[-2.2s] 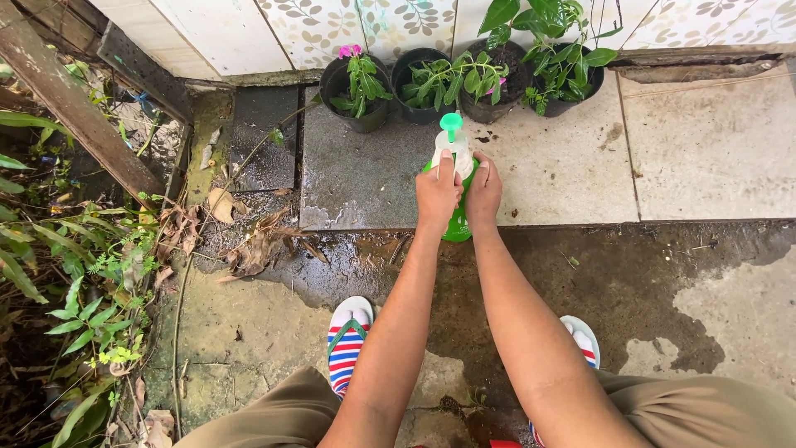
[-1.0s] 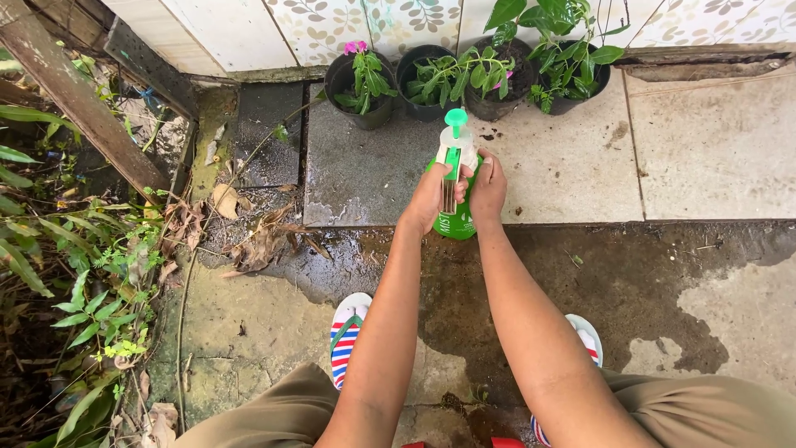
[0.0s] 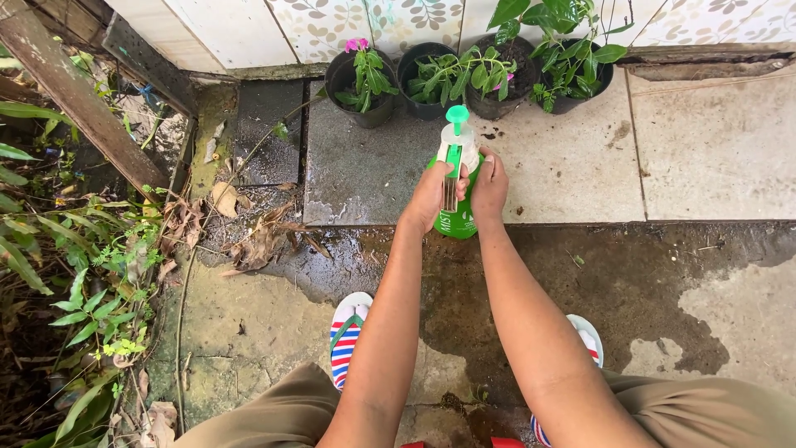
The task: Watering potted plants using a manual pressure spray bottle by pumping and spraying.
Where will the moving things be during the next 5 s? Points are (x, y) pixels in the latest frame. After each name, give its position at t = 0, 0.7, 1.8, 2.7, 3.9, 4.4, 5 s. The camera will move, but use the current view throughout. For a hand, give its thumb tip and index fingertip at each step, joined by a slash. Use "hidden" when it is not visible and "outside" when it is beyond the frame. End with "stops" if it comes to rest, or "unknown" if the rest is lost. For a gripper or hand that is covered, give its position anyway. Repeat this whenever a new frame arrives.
green pump spray bottle: (458, 175) (458, 175) (435, 183) (391, 176) (399, 177) (450, 173) (458, 173)
left hand: (456, 164)/(470, 173) (455, 164)/(469, 173) (431, 173)/(444, 180) (375, 163)/(392, 170) (380, 162)/(396, 173) (446, 158)/(459, 171) (451, 153)/(465, 170)
right hand: (490, 158)/(480, 146) (490, 158)/(481, 147) (460, 158)/(449, 153) (415, 152)/(405, 145) (424, 164)/(419, 150) (481, 159)/(474, 145) (488, 161)/(481, 146)

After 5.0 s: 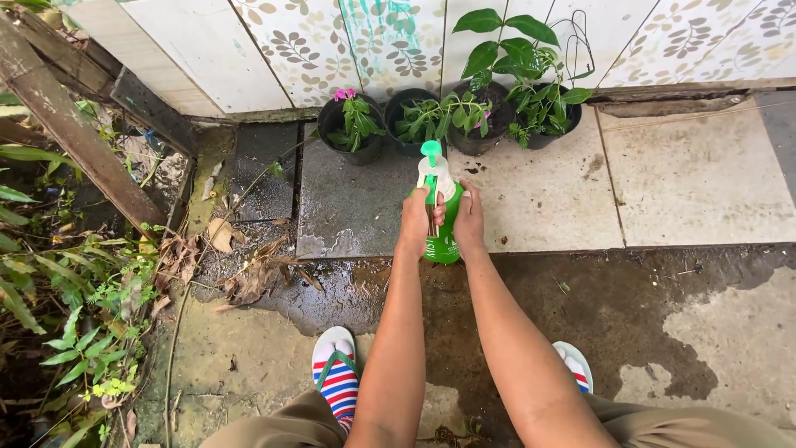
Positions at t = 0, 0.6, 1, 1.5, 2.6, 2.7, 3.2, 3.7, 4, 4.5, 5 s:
green pump spray bottle: (438, 204) (460, 205) (475, 209) (481, 212) (516, 204) stops
left hand: (430, 187)/(444, 201) (458, 190)/(468, 205) (478, 196)/(485, 210) (481, 197)/(488, 214) (517, 185)/(523, 200) (516, 184)/(521, 201) (515, 190)/(523, 201) (515, 170)/(520, 201) (518, 168)/(520, 200) (521, 166)/(523, 200) (523, 173)/(527, 205)
right hand: (466, 192)/(460, 178) (487, 194)/(482, 181) (506, 200)/(501, 188) (511, 207)/(506, 194) (546, 197)/(541, 186) (546, 198)/(542, 186) (547, 201)/(543, 187) stops

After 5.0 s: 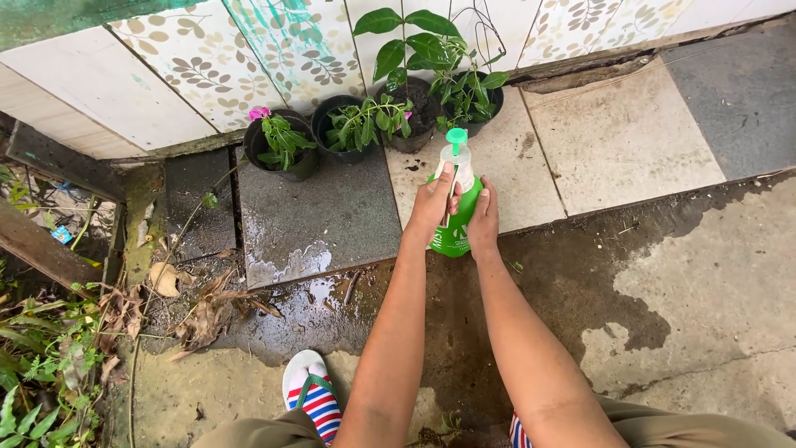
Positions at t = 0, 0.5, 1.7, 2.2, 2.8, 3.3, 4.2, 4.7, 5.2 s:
green pump spray bottle: (454, 195) (450, 195) (412, 198) (380, 199) (375, 199) (375, 198) (336, 208) (315, 215) (317, 214)
left hand: (450, 163)/(462, 193) (448, 167)/(458, 196) (400, 167)/(417, 196) (368, 175)/(386, 201) (358, 172)/(381, 197) (362, 172)/(380, 194) (317, 182)/(337, 203) (293, 197)/(317, 211) (294, 194)/(320, 211)
right hand: (486, 190)/(482, 174) (483, 187)/(476, 173) (440, 186)/(437, 173) (408, 185)/(404, 173) (404, 186)/(399, 173) (403, 186)/(401, 174) (360, 192)/(357, 180) (334, 201)/(336, 184) (337, 201)/(340, 185)

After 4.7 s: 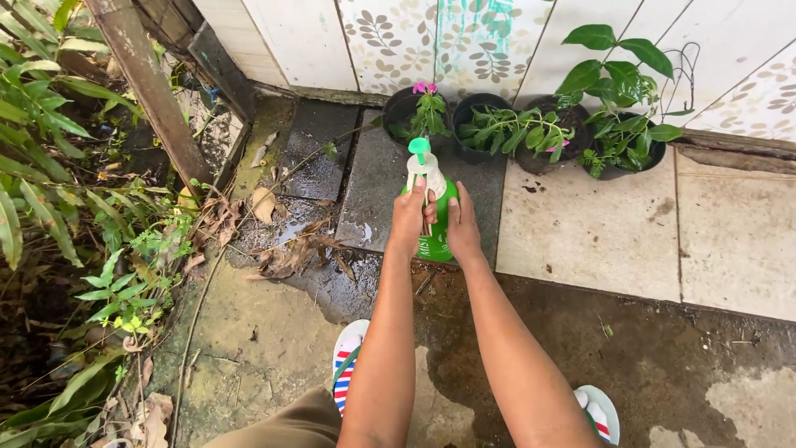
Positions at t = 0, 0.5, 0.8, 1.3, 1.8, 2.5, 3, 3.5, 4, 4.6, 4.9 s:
green pump spray bottle: (430, 202) (433, 202) (434, 202) (449, 197) (489, 202) (514, 205) (526, 209) (524, 212) (549, 219) stops
left hand: (420, 177)/(435, 199) (424, 175)/(439, 201) (417, 171)/(441, 197) (446, 169)/(461, 198) (494, 171)/(497, 202) (521, 172)/(529, 208) (542, 178)/(541, 209) (539, 180)/(545, 214) (575, 196)/(573, 226) (559, 187)/(561, 215) (562, 181)/(567, 214)
right hand: (454, 195)/(458, 179) (457, 196)/(461, 182) (458, 198)/(463, 182) (477, 196)/(481, 181) (517, 207)/(523, 195) (541, 211)/(544, 199) (554, 213)/(557, 202) (556, 218)/(559, 205) (583, 222)/(585, 210) stops

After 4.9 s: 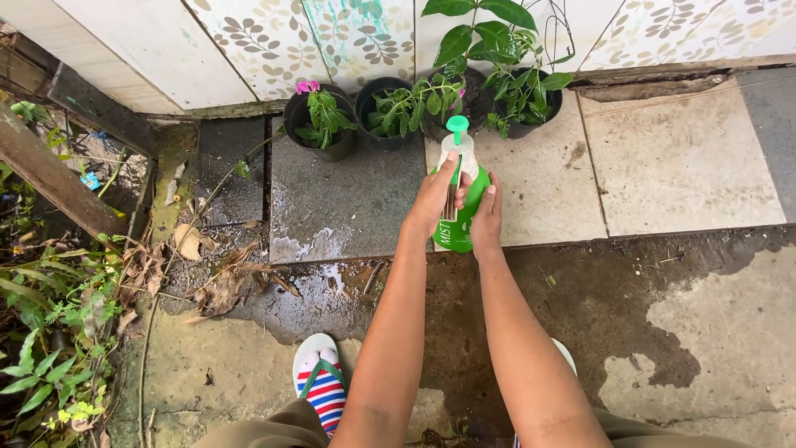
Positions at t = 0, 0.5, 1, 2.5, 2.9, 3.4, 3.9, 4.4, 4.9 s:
green pump spray bottle: (459, 187) (493, 187) (500, 186) (501, 187) (468, 191) (457, 187) stops
left hand: (455, 152)/(471, 183) (506, 155)/(508, 188) (505, 147)/(505, 179) (499, 141)/(510, 178) (464, 157)/(476, 192) (452, 156)/(462, 185) (440, 155)/(460, 187) (449, 162)/(462, 188) (449, 166)/(463, 189)
right hand: (493, 184)/(492, 169) (527, 190)/(526, 178) (530, 191)/(533, 175) (531, 193)/(535, 177) (501, 194)/(503, 179) (490, 187)/(488, 171) stops

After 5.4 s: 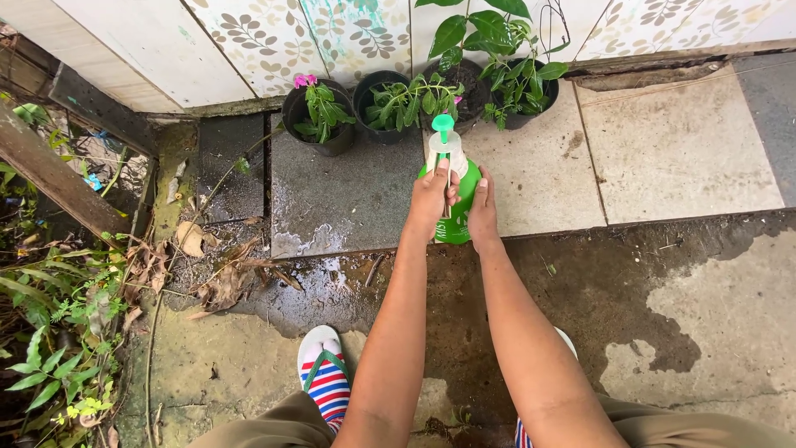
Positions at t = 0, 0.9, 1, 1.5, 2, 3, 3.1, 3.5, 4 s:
green pump spray bottle: (450, 182) (447, 184) (436, 184) (414, 183) (384, 186) (346, 195) (347, 197) (349, 196) (389, 189)
left hand: (444, 158)/(459, 181) (442, 160)/(458, 184) (424, 160)/(445, 182) (401, 154)/(417, 178) (359, 158)/(387, 180) (327, 173)/(351, 194) (329, 174)/(351, 195) (326, 174)/(354, 196) (379, 165)/(397, 189)
right hand: (484, 178)/(480, 162) (484, 178)/(479, 164) (474, 176)/(471, 162) (445, 179)/(443, 165) (417, 176)/(413, 163) (380, 182)/(373, 172) (381, 183)/(376, 172) (384, 183)/(378, 170) (421, 178)/(415, 161)

